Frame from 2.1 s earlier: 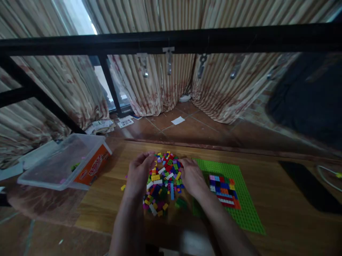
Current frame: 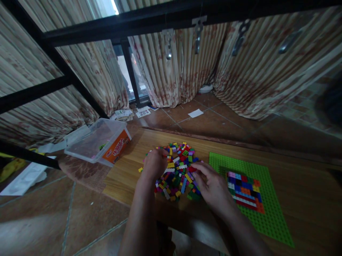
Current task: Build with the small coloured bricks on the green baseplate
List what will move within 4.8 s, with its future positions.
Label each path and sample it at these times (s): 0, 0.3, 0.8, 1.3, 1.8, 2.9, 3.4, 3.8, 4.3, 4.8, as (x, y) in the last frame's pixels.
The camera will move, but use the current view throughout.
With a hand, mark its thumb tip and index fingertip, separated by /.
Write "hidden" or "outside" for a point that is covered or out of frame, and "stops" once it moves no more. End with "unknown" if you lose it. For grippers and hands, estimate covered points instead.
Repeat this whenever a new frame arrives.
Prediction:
small white brick: hidden hidden hidden hidden hidden hidden hidden hidden (195, 161) (200, 164)
small blue brick: hidden hidden hidden hidden hidden hidden hidden hidden (194, 158) (200, 162)
left hand: (165, 158)/(169, 155) (175, 160)/(179, 159) (169, 150)/(173, 147) (185, 148)/(191, 144) (170, 155)/(179, 151) (161, 158)/(163, 153) (164, 156)/(166, 151) (166, 152)/(166, 151) (199, 163)/(199, 156) (209, 168)/(205, 168)
right hand: (195, 173)/(189, 167) (194, 174)/(189, 169) (196, 173)/(191, 169) (197, 174)/(191, 171) (198, 176)/(191, 173) (197, 177)/(191, 175) (195, 177)/(190, 175) (196, 177)/(190, 174) (203, 165)/(198, 162) (204, 168)/(200, 167)

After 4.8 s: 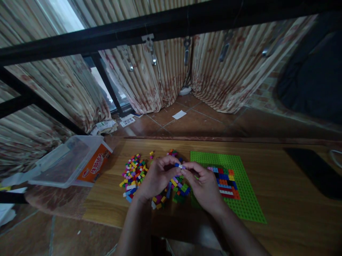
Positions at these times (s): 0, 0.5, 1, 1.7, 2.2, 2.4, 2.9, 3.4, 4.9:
small white brick: (181, 166) (179, 165) (184, 154) (184, 154) (178, 166) (176, 172) hidden hidden (197, 172)
left hand: (185, 169)/(183, 170) (182, 166)/(181, 167) (163, 172)/(166, 172) (155, 165)/(160, 165) (163, 171)/(169, 169) (165, 171)/(169, 169) (158, 166)/(161, 167) (159, 166)/(163, 167) (164, 169)/(170, 170)
right hand: (182, 170)/(179, 169) (183, 168)/(181, 169) (180, 177)/(177, 177) (198, 147)/(197, 147) (184, 159)/(181, 161) (178, 170)/(175, 172) (186, 179)/(179, 181) (183, 178)/(178, 177) (200, 175)/(197, 173)

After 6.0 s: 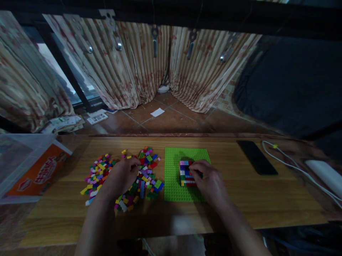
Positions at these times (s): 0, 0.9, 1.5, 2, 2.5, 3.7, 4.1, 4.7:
small lime green brick: hidden hidden hidden hidden hidden (178, 176) (182, 175) (195, 169)
left hand: (138, 167)/(143, 170) (137, 167)/(142, 170) (138, 166)/(142, 169) (138, 165)/(143, 167) (170, 165)/(173, 167) (184, 171)/(184, 168) (185, 173)/(187, 171) (180, 174)/(185, 171)
right hand: (193, 169)/(188, 170) (208, 160)/(207, 159) (192, 163)/(200, 155) (191, 163)/(197, 156) (196, 163)/(194, 156) (181, 180)/(179, 174) (185, 179)/(182, 175) (199, 167)/(196, 165)

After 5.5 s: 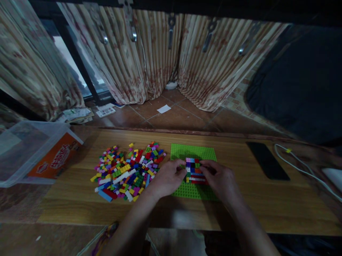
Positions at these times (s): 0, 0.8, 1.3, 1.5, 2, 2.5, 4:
left hand: (186, 171)/(190, 167) (186, 172)/(190, 168) (186, 173)/(190, 169) (184, 170)/(188, 167) (140, 138)/(146, 142) (106, 136)/(116, 147) (97, 144)/(96, 150)
right hand: (202, 167)/(199, 164) (200, 165)/(199, 165) (200, 165)/(197, 167) (204, 162)/(201, 163) (219, 160)/(217, 157) (148, 206)/(143, 212) (144, 189)/(139, 189)

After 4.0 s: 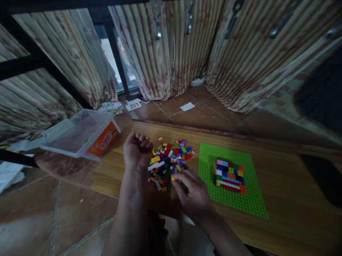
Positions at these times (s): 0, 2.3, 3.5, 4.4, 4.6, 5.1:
small yellow brick: (173, 179) hidden (236, 168) hidden hidden hidden
left hand: (136, 133)/(136, 138) (219, 173)/(221, 169) (224, 176)/(222, 170) (223, 176)/(221, 169) (222, 176)/(221, 170) (222, 177)/(223, 172)
right hand: (175, 181)/(170, 179) (209, 176)/(204, 173) (238, 169)/(235, 169) (236, 164)/(233, 162) stops

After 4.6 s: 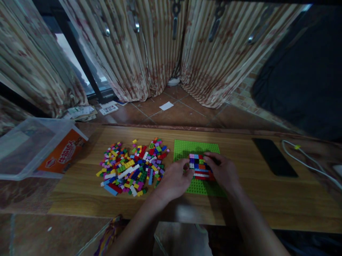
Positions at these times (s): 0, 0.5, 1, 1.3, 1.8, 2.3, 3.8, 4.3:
left hand: (193, 170)/(193, 164) (193, 170)/(195, 166) (177, 155)/(181, 150) (143, 141)/(145, 139) (124, 140)/(125, 137) (125, 140)/(126, 138) (95, 142)/(95, 138) (63, 149)/(63, 146)
right hand: (204, 157)/(203, 154) (206, 157)/(205, 156) (205, 159)/(202, 156) (158, 191)/(151, 191) (152, 189)/(146, 187) (157, 191)/(152, 192) (141, 199)/(137, 198) (147, 188)/(143, 189)

